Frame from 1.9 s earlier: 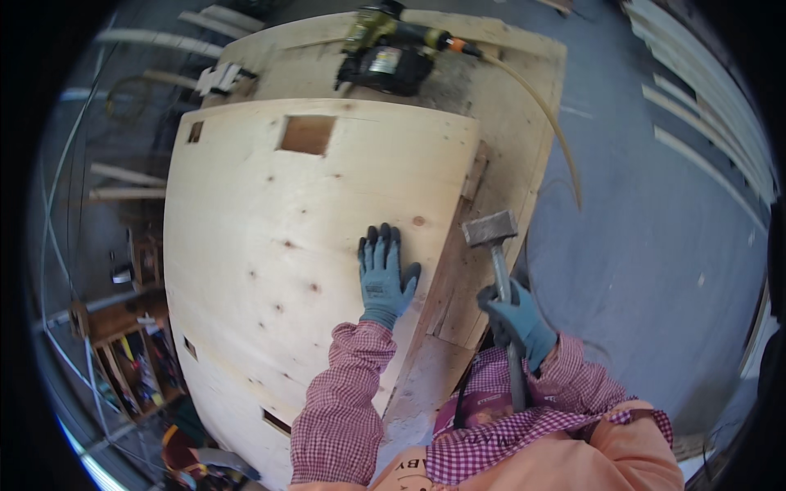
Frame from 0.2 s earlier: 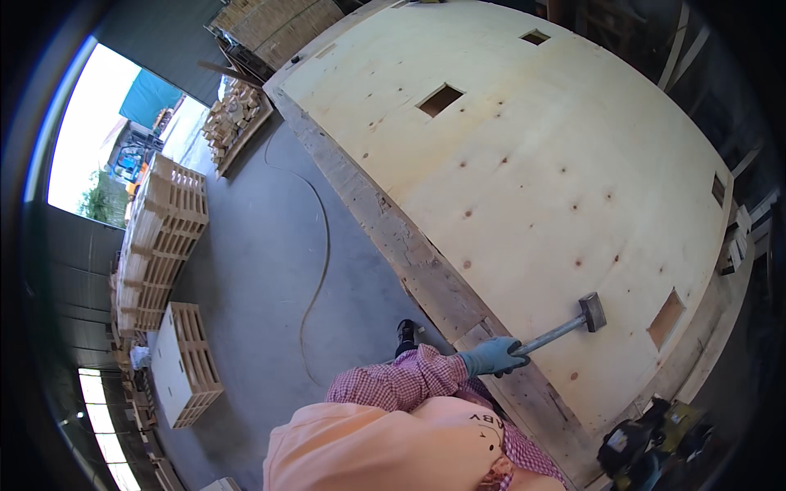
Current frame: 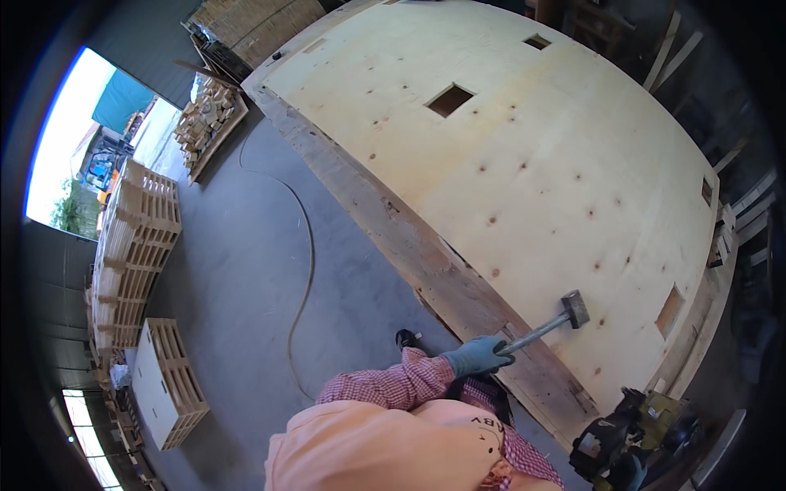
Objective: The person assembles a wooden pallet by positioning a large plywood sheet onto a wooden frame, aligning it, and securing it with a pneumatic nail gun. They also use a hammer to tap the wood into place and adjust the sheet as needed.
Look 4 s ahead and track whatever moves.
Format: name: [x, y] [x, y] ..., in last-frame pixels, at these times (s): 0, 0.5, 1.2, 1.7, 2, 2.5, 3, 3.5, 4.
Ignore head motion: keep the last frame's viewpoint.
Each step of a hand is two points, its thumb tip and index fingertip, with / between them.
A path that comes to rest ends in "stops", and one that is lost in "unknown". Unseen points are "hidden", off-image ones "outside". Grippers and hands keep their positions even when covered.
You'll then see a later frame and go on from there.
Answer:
metal-handled hammer: [547, 328] [314, 269] [252, 232] [227, 217] [226, 110] [294, 63] [287, 70] stops
yellow and black pneumatic nail gun: [636, 439] [581, 308] [375, 85] [377, 68] [370, 71] [322, 76] stops
large plywood sheet with cutouts: [516, 166] [516, 166] [516, 166] [516, 166] [516, 166] [516, 166] [516, 166] [516, 166] [301, 67]
left hand: [515, 362]/[503, 356] [313, 311]/[316, 313] [278, 334]/[279, 335] [236, 223]/[235, 225] [230, 122]/[231, 124] [284, 76]/[283, 79] [280, 96]/[294, 76] [290, 97]/[302, 75] [287, 97]/[300, 76]
right hand: [632, 457]/[629, 457] [574, 326]/[581, 320] [368, 88]/[372, 86] [368, 68]/[375, 67] [362, 75]/[370, 73] [312, 88]/[320, 78] [281, 90]/[284, 75] [294, 91]/[291, 75] [295, 92]/[293, 77]

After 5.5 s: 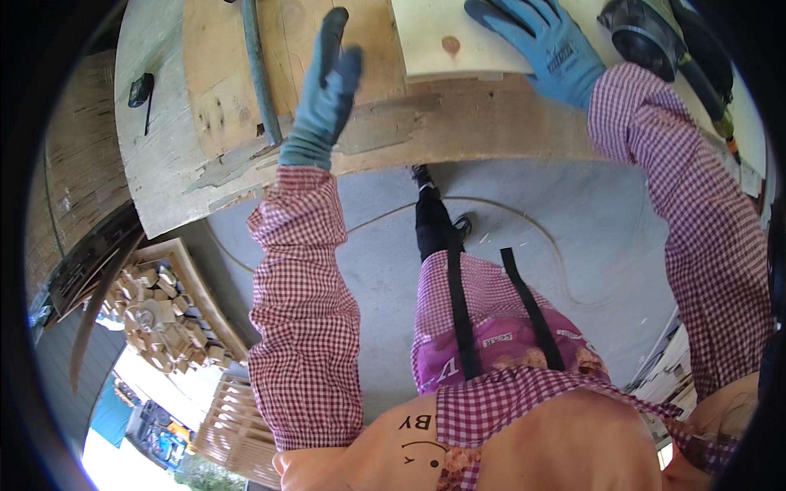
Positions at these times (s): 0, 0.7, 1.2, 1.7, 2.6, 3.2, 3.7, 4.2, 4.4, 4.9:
large plywood sheet with cutouts: [577, 31] [505, 45] [501, 43] [554, 32] [554, 10] [552, 34] [559, 33] [561, 30] [560, 30] [565, 24]
left hand: [382, 70]/[349, 12] [435, 81]/outside [442, 82]/outside [444, 73]/outside outside/[374, 4] outside/[386, 17] [425, 112]/[370, 29] [429, 92]/[379, 14] [426, 93]/[377, 17] [433, 93]/[388, 14]
right hand: [527, 67]/[476, 11] [511, 51]/[465, 1] [510, 53]/[463, 3] [504, 52]/[455, 2] [523, 69]/[468, 8] [507, 56]/[463, 9] [511, 60]/[463, 6] [522, 62]/[468, 6] [521, 61]/[468, 7] [527, 64]/[474, 8]

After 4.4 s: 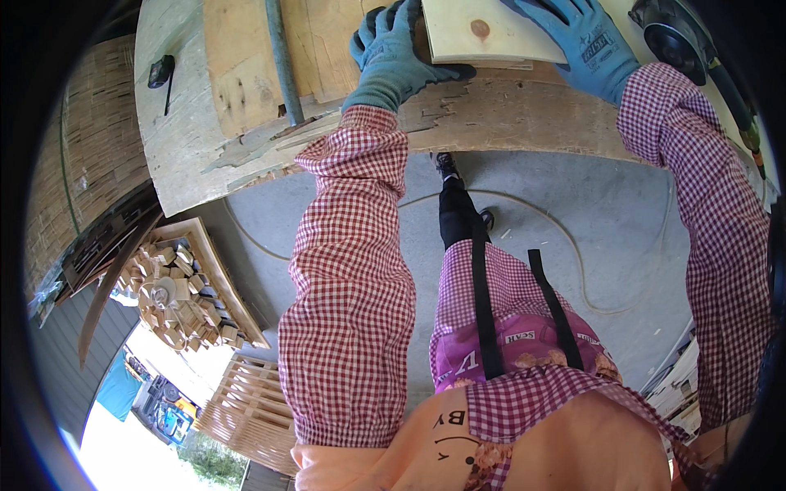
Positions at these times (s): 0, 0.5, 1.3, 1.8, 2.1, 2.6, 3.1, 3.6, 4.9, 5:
large plywood sheet with cutouts: [596, 25] [600, 16] outside outside outside hidden hidden hidden hidden hidden
left hand: [458, 78]/outside [466, 78]/outside [473, 78]/outside [474, 80]/outside [395, 42]/[356, 8] outside outside outside outside [261, 44]/[235, 33]
right hand: [558, 51]/outside [564, 55]/outside [555, 27]/outside [560, 36]/outside [550, 38]/outside [540, 36]/outside unknown

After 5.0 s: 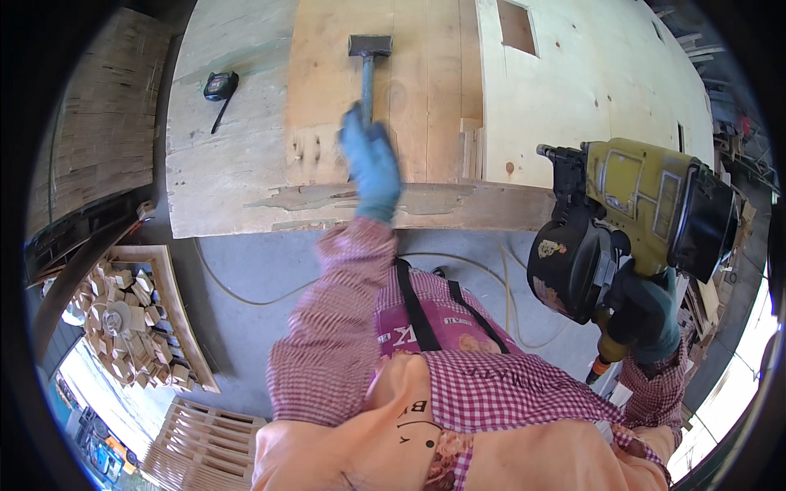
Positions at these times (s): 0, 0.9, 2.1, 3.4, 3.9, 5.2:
metal-handled hammer: [367, 96] [367, 96] [418, 218] [415, 219] [402, 233] [506, 217]
yellow and black pneumatic nail gun: [624, 223] [604, 214] [618, 131] stops
left hand: [377, 130]/[355, 108] [347, 213]/[314, 191] [441, 303]/[441, 296] [436, 226]/[436, 239] [431, 238]/[429, 247] [524, 241]/[522, 230]
right hand: [628, 284]/[623, 262] [597, 287]/[603, 260] [411, 236]/[400, 246] [441, 282]/[449, 261] [427, 297]/[435, 280] [497, 272]/[490, 270]

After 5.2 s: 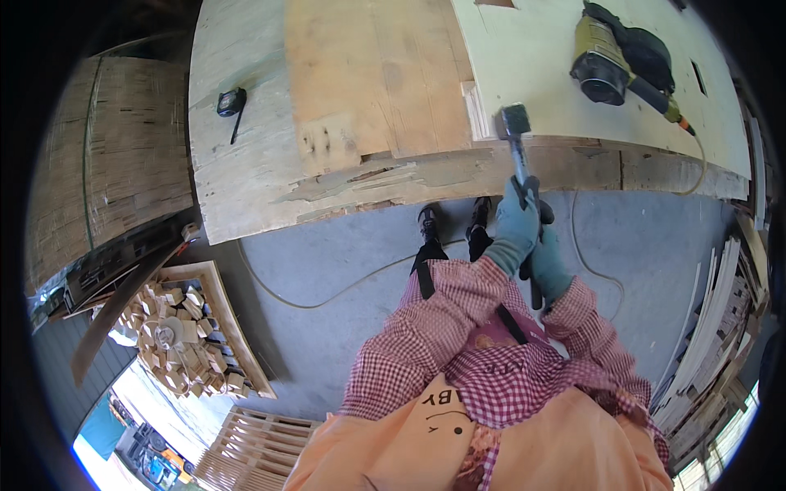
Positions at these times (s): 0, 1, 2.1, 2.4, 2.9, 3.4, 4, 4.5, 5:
metal-handled hammer: [519, 166] [544, 154] [395, 81] [529, 148] stops
yellow and black pneumatic nail gun: [620, 61] [620, 61] [620, 61] [626, 60] [628, 72] [694, 122] [710, 154] stops
large plywood sheet with cutouts: [608, 74] [608, 74] [608, 74] [608, 74] [608, 74] [608, 74] [640, 79] [644, 85] [649, 88]
left hand: [546, 191]/[544, 181] [558, 190]/[557, 187] [412, 89]/[388, 86] [439, 163]/[408, 141] [537, 171]/[539, 155] [614, 202]/[618, 178] [641, 161]/[630, 132] [635, 150]/[627, 127] [656, 153]/[641, 131]
right hand: [525, 232]/[520, 233] [552, 222]/[543, 228] [624, 151]/[637, 130] [617, 96]/[613, 65] [612, 98]/[609, 68] [692, 144]/[689, 115] [699, 176]/[707, 165] [655, 152]/[661, 140] [683, 172]/[686, 162]

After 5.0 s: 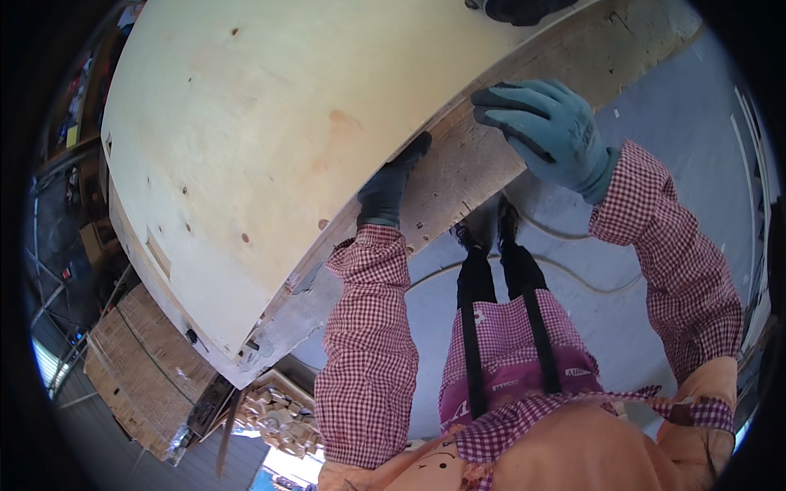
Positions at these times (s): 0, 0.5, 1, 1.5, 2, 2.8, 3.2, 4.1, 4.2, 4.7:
yellow and black pneumatic nail gun: [522, 7] [522, 7] [522, 7] [522, 7] [522, 7] outside [588, 51] outside [531, 26] [764, 238]
left hand: [429, 140]/[391, 121] [430, 134]/[388, 117] [430, 132]/[393, 116] [417, 233]/[380, 205] [323, 172]/[272, 144] [327, 163]/[272, 135] [327, 158]/[276, 130] [318, 160]/[272, 135] [318, 159]/[271, 133] [306, 173]/[270, 146]
right hand: [502, 127]/[482, 104] [486, 92]/[446, 73] [487, 94]/[446, 71] [487, 97]/[445, 73] [528, 93]/[473, 67] outside [700, 209]/[668, 171] [645, 219]/[612, 170] [637, 236]/[606, 185] [756, 309]/[754, 282]

